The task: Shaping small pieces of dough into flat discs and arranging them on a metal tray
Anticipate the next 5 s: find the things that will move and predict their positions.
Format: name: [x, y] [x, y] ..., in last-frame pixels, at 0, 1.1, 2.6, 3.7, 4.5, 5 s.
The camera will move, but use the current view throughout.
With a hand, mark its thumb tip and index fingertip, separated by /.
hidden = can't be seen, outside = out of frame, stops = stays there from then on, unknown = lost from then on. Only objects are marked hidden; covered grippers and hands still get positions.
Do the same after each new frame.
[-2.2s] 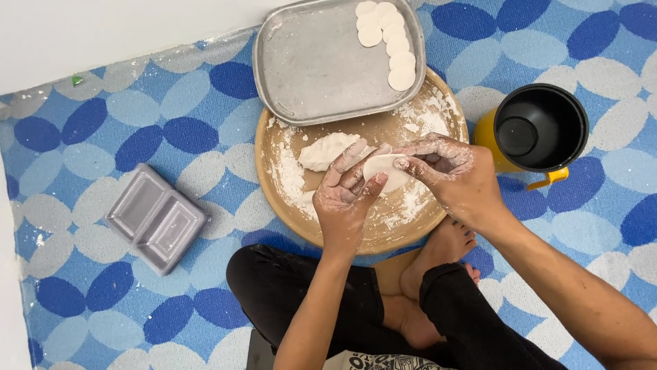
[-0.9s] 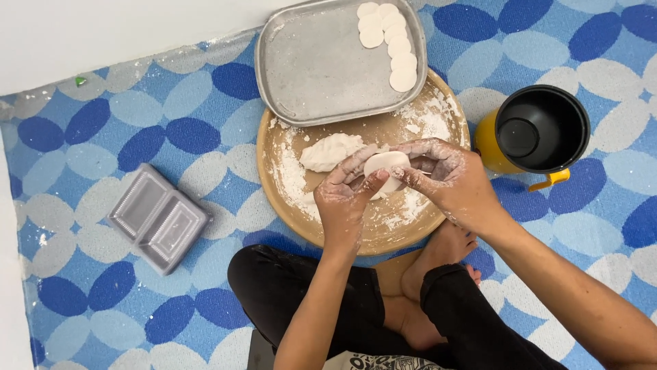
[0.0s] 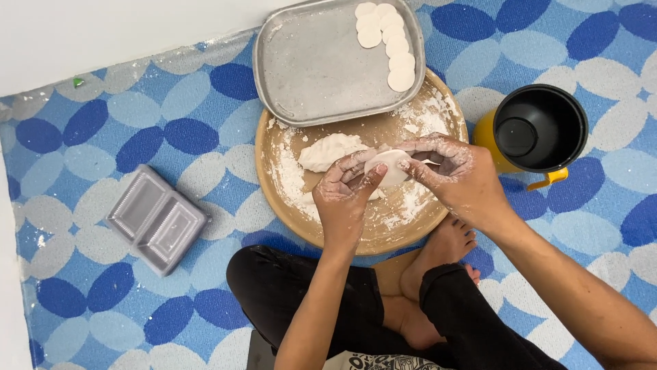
flat white dough disc: [388, 169] [388, 163] [392, 162] [410, 168] [400, 161] [380, 151]
left hand: [385, 168]/[369, 150] [379, 166]/[351, 144] [390, 170]/[375, 154] [393, 163]/[396, 161] [381, 155]/[390, 152] [374, 148]/[376, 144]
right hand: [409, 168]/[406, 151] [407, 165]/[413, 137] [407, 170]/[412, 146] [429, 160]/[431, 145] [418, 166]/[420, 145] [434, 156]/[427, 141]

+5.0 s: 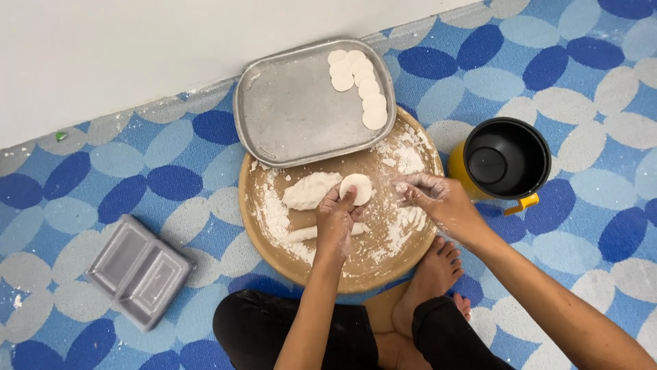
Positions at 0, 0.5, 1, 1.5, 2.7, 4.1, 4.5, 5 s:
flat white dough disc: [356, 189] [358, 112] [348, 88] stops
small lump of white dough: hidden hidden hidden hidden [347, 237] [340, 225] [341, 228] [353, 226]
thin rolled dough log: [324, 232] [324, 232] [324, 232] [310, 219] [307, 241] [307, 241] [307, 241] [323, 229]
left hand: [350, 187]/[352, 183] [358, 112]/[352, 112] [350, 117]/[339, 107] [352, 239]/[360, 214] [362, 241]/[353, 220] [305, 210]/[343, 192] [347, 223]/[345, 203] [352, 233]/[348, 219]
right hand: [404, 193]/[397, 179] [403, 241]/[397, 237] [388, 238]/[381, 227] [366, 237]/[363, 224] [378, 201]/[377, 200] [361, 245]/[355, 216] [367, 204]/[362, 187] [365, 229]/[364, 221]

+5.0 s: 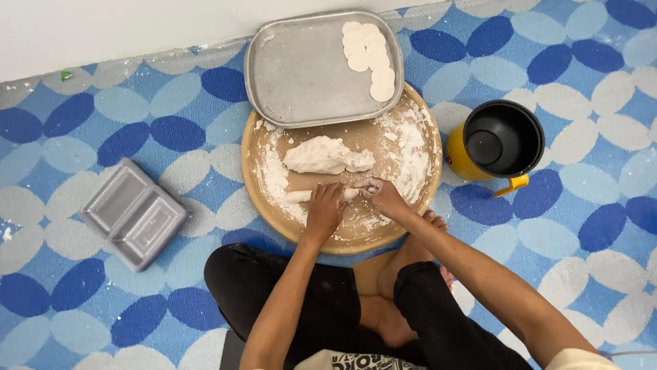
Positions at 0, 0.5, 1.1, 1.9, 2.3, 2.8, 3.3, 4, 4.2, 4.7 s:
small lump of white dough: [349, 192] [359, 192] [373, 181] [370, 174] [373, 174] [357, 165] [367, 174] [367, 174] [359, 171] [340, 165]
left hand: [347, 202]/[344, 189] [349, 201]/[347, 188] [376, 192]/[369, 166] [366, 176]/[369, 164] [357, 169]/[362, 154] [355, 166]/[355, 158] [341, 173]/[354, 159] [368, 170]/[374, 146] [382, 173]/[382, 141] [336, 155]/[335, 132]
right hand: [360, 197]/[360, 191] [353, 197]/[357, 196] [382, 171]/[371, 170] [373, 187]/[368, 160] [377, 185]/[372, 161] [365, 199]/[369, 179] [391, 157]/[388, 156] [419, 115]/[398, 135] [418, 130]/[366, 147] [436, 120]/[377, 130]

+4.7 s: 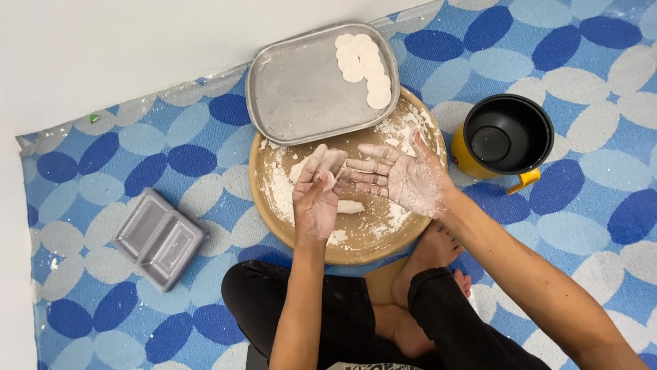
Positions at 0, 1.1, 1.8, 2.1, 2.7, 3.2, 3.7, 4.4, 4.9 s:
small lump of white dough: [326, 180] [388, 148] [355, 175] [345, 171] [361, 185] [364, 186] [367, 189] [361, 178] [376, 179]
left hand: [321, 170]/[321, 147] [300, 175]/[337, 154] [360, 182]/[353, 155] [349, 174]/[357, 164] [356, 189]/[362, 180] [363, 183]/[369, 176] [353, 191]/[361, 185] [365, 183]/[369, 175] [370, 181]/[370, 164]
right hand: [417, 128]/[361, 143] [384, 145]/[372, 137] [406, 144]/[360, 134] [370, 184]/[357, 139] [378, 197]/[366, 184] [379, 206]/[364, 178] [370, 205]/[364, 180] [380, 224]/[377, 163] [382, 186]/[373, 178]

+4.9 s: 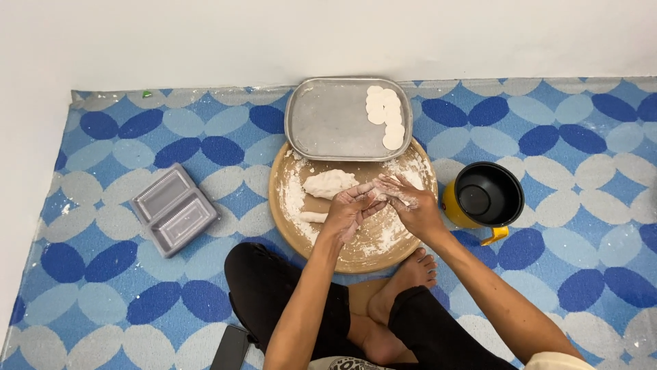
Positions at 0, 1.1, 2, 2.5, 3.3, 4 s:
small lump of white dough: [379, 194] [397, 192] [382, 160] [365, 155] [374, 158] [373, 167]
left hand: [372, 196]/[374, 184] [369, 194]/[373, 194] [378, 169]/[378, 157] [367, 158]/[367, 150] [372, 159]/[374, 151] [365, 166]/[370, 159]
right hand: [385, 197]/[379, 189] [395, 192]/[388, 188] [403, 148]/[374, 150] [384, 141]/[381, 135] [368, 176]/[372, 137] [376, 165]/[370, 154]

